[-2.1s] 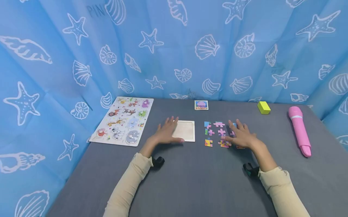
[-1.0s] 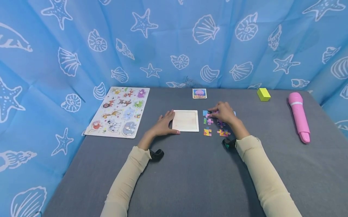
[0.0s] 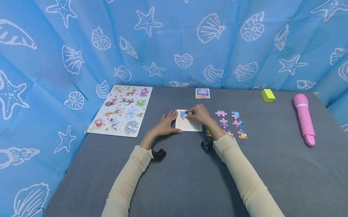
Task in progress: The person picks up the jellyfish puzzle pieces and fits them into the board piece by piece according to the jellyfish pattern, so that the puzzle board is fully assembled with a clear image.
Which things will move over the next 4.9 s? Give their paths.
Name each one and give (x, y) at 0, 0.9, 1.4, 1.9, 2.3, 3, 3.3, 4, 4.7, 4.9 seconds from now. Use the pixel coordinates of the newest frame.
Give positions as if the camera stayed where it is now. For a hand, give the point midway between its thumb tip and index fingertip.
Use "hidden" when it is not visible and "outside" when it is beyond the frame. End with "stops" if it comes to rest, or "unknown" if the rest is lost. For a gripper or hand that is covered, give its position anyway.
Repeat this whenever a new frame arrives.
pink edge puzzle piece with jellyfish crown: (221, 113) (221, 113) (221, 113) (221, 113) (220, 113) (212, 111) (200, 112) (188, 114) stops
right hand: (189, 114) (197, 110) (228, 111) (228, 113) (228, 114) (218, 111) (207, 112) (194, 114) (194, 114) (202, 111)

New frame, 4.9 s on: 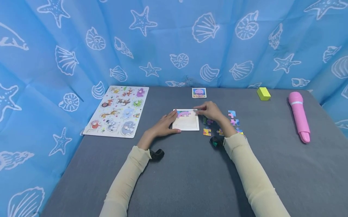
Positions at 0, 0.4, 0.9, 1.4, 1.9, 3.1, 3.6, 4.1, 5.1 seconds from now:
blue and pink corner puzzle piece: (232, 113) (232, 113) (233, 113) (233, 113) (224, 110) (192, 113) stops
right hand: (199, 111) (235, 109) (239, 114) (239, 113) (230, 110) (196, 113) (194, 114) (206, 114) (213, 121)

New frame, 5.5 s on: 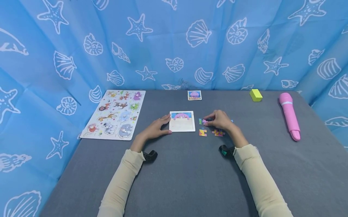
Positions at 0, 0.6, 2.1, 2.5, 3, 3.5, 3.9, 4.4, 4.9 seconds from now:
green and pink edge puzzle piece: (203, 122) (186, 119) (176, 121) stops
right hand: (208, 122) (191, 118) (177, 120) (178, 118) (179, 118) (176, 116) (178, 116) (182, 117) (202, 113)

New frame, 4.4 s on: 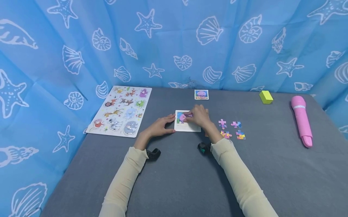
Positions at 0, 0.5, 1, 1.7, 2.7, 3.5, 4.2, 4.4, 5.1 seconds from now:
pink jellyfish face puzzle piece: (222, 124) (223, 124) (223, 124) (223, 124) (189, 120) stops
right hand: (188, 117) (209, 113) (230, 124) (229, 124) (195, 120) (190, 120) (202, 115) (217, 114) (246, 124)

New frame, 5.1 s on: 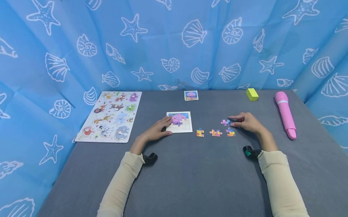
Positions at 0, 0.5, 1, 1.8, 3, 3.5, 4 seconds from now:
pink and blue edge puzzle piece: (226, 122) (226, 122) (221, 117) (185, 119) stops
right hand: (234, 122) (233, 122) (228, 117) (191, 119) (186, 121) (188, 120) (203, 128)

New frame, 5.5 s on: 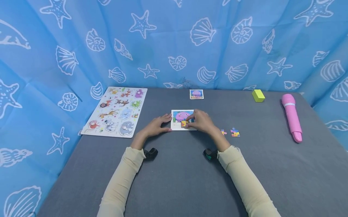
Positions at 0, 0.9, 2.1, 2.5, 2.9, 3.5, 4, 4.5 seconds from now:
yellow-orange corner puzzle piece: (185, 124) (177, 125) stops
orange and pink edge puzzle piece: (223, 132) (223, 132) (223, 132) (223, 132) (221, 132) (220, 132) (206, 123) (185, 124)
right hand: (189, 124) (181, 123) (198, 120) (221, 126) (227, 133) (226, 132) (213, 124) (192, 123)

